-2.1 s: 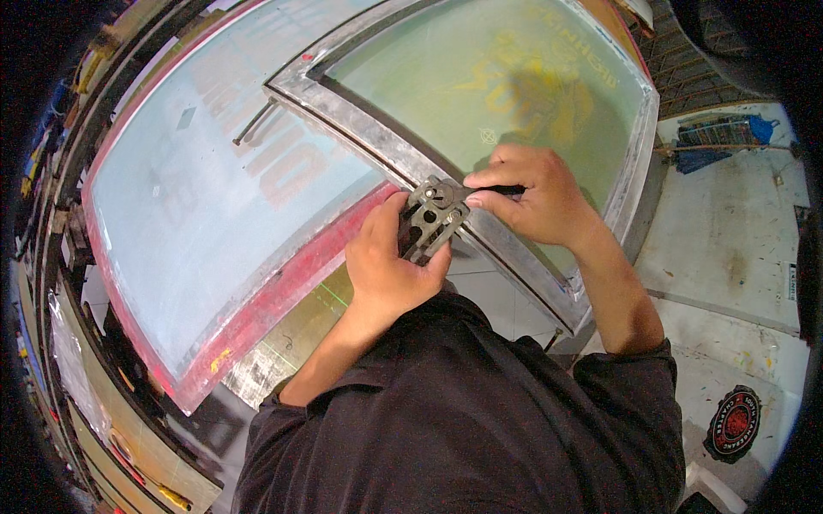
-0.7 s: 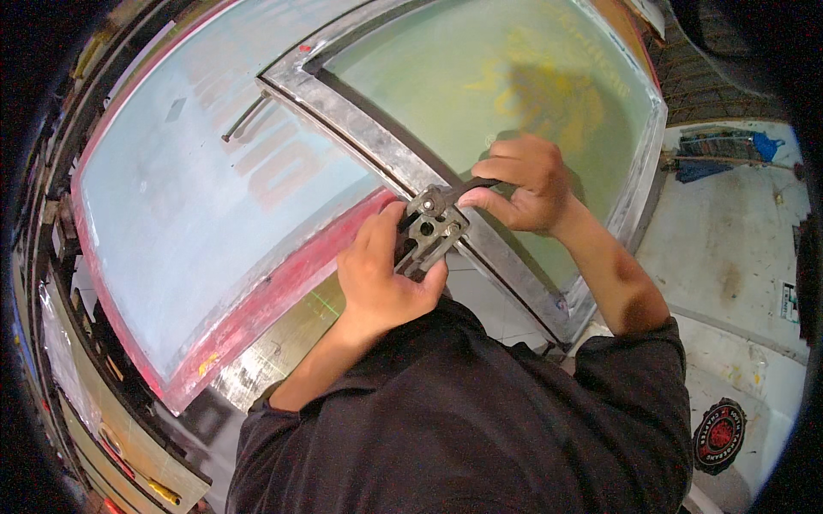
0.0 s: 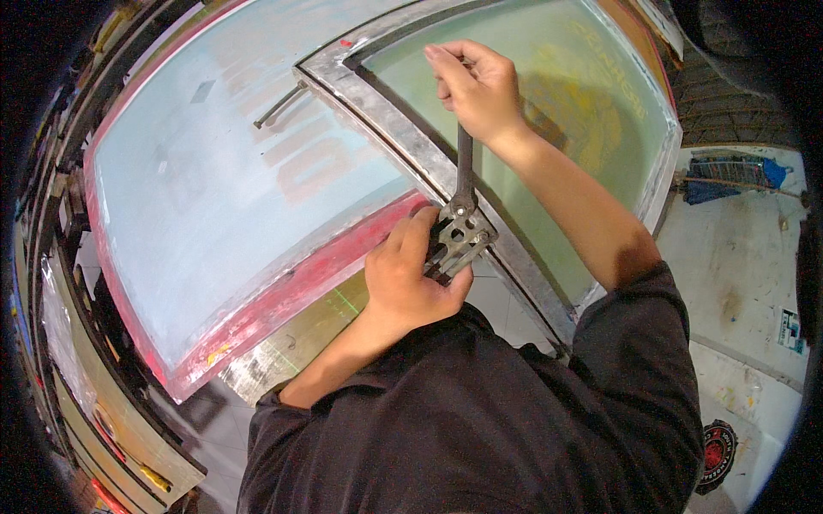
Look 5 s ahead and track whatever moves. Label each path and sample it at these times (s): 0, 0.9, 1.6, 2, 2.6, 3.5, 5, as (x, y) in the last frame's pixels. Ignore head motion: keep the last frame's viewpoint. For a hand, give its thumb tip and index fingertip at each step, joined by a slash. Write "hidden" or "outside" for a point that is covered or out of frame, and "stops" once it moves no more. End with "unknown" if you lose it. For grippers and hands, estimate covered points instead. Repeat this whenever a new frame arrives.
dark metal open-end wrench: (465, 144) hidden (450, 262) hidden hidden hidden (560, 220)
right hand: (425, 55)/(426, 63) (291, 192)/(290, 170) (389, 374)/(376, 356) (546, 250)/(569, 237) (467, 212)/(482, 199) (489, 203)/(480, 187) (464, 203)/(470, 193)

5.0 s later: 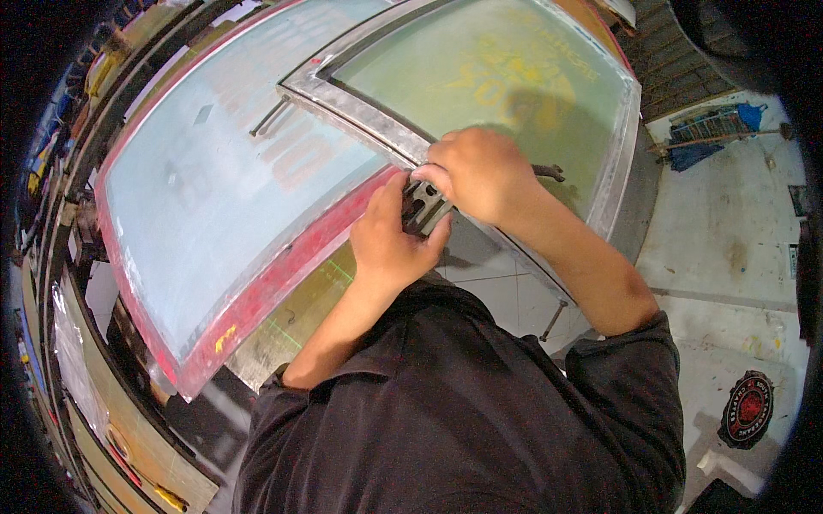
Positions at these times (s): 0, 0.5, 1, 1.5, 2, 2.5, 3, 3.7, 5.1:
dark metal open-end wrench: (521, 172) (525, 168) (526, 169) (531, 172) (556, 163) (514, 173) (489, 185) (482, 174) (452, 135)
left hand: (443, 219)/(406, 172) (444, 219)/(408, 173) (445, 218)/(408, 172) (444, 218)/(408, 172) (453, 221)/(406, 171) (447, 229)/(440, 192) (436, 221)/(433, 192) (436, 211)/(416, 179) (435, 219)/(411, 177)
right hand: (431, 174)/(437, 166) (438, 173)/(432, 160) (443, 172)/(435, 158) (439, 166)/(446, 155) (638, 77)/(620, 73) (596, 84)/(559, 70) (497, 189)/(495, 172) (489, 176)/(481, 161) (444, 164)/(445, 147)

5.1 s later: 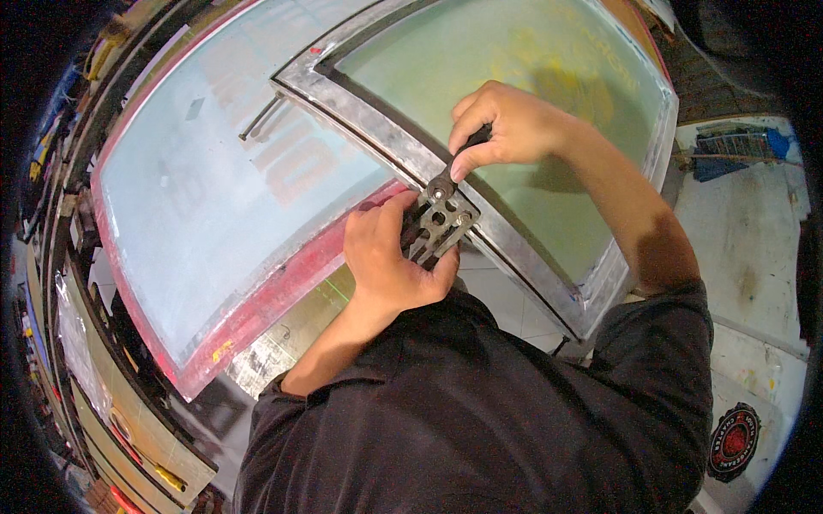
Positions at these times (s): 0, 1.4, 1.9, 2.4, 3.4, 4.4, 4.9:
dark metal open-end wrench: (471, 145) (511, 141) (427, 124) (432, 128) (498, 196) (495, 132) (434, 127)
right hand: (458, 179)/(461, 158) (493, 162)/(502, 144) (439, 155)/(430, 125) (439, 169)/(439, 133) (463, 196)/(500, 198) (473, 167)/(501, 133) (446, 164)/(442, 123)

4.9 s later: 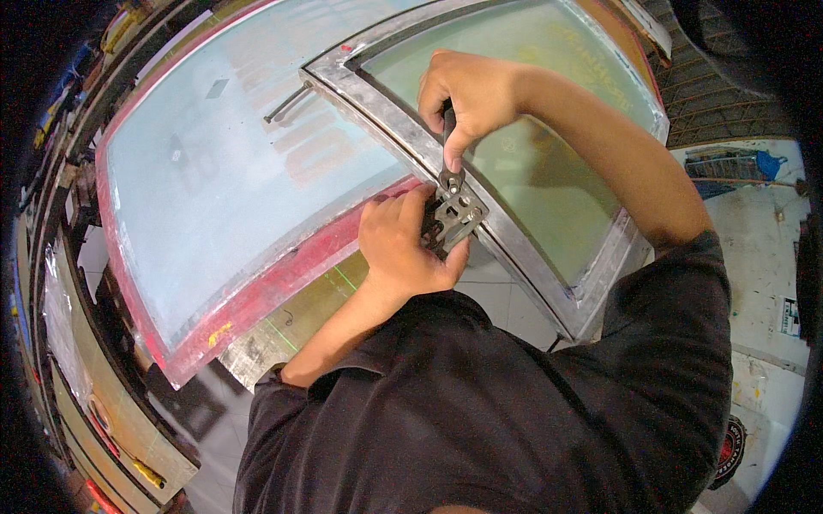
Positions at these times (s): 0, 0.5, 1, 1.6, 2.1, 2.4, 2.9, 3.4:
dark metal open-end wrench: (449, 131) (441, 135) (437, 145) (435, 141) stops
right hand: (457, 166)/(456, 128) (454, 169)/(447, 129) (449, 169)/(437, 135) (458, 170)/(437, 131) (459, 176)/(416, 124) (503, 189)/(420, 130) (498, 180)/(410, 127) (527, 200)/(425, 126)

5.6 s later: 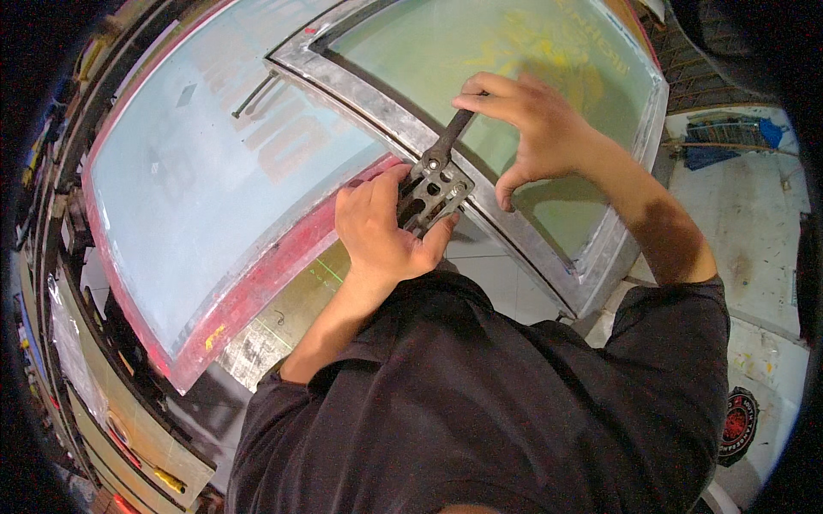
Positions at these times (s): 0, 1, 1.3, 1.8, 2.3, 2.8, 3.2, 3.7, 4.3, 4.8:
dark metal open-end wrench: (459, 122) (485, 153) (486, 166) (485, 184) (485, 189) (497, 173) (493, 142) (442, 117) (419, 122) (425, 117)
right hand: (508, 201)/(460, 101) (491, 220)/(493, 139) (484, 222)/(499, 160) (483, 225)/(500, 182) (489, 208)/(499, 183) (509, 188)/(509, 170) (503, 148)/(501, 142) (448, 135)/(460, 100) (427, 142)/(426, 98) (474, 167)/(421, 110)

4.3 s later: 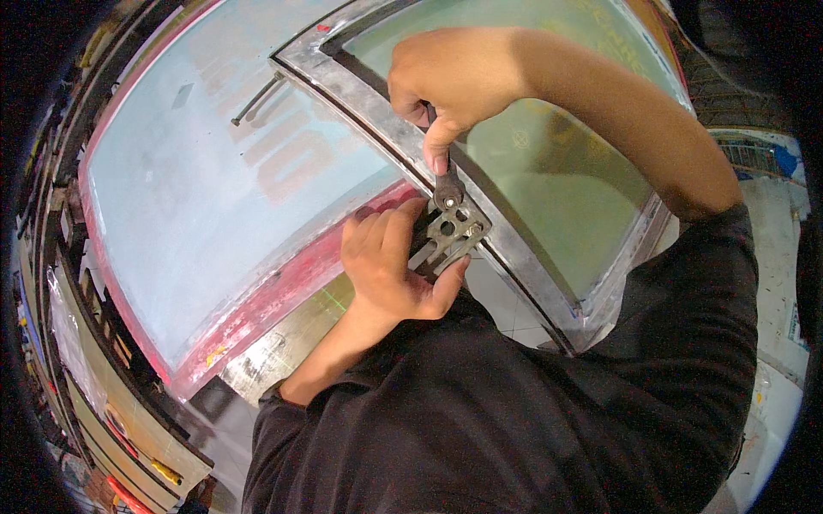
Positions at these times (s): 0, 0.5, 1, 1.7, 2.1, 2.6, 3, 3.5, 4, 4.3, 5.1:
dark metal open-end wrench: (437, 141) (445, 137) (446, 140) (448, 144) (462, 145) (489, 155) (486, 160) (489, 163) (496, 183) (499, 194) (499, 210)
right hand: (445, 165)/(447, 114) (493, 198)/(440, 128) (510, 218)/(434, 120) (503, 212)/(442, 127) (502, 215)/(459, 126) (500, 218)/(494, 146) (509, 261)/(487, 142) (490, 260)/(486, 139) (484, 257)/(506, 170) (491, 260)/(511, 171) (486, 261)/(512, 195)

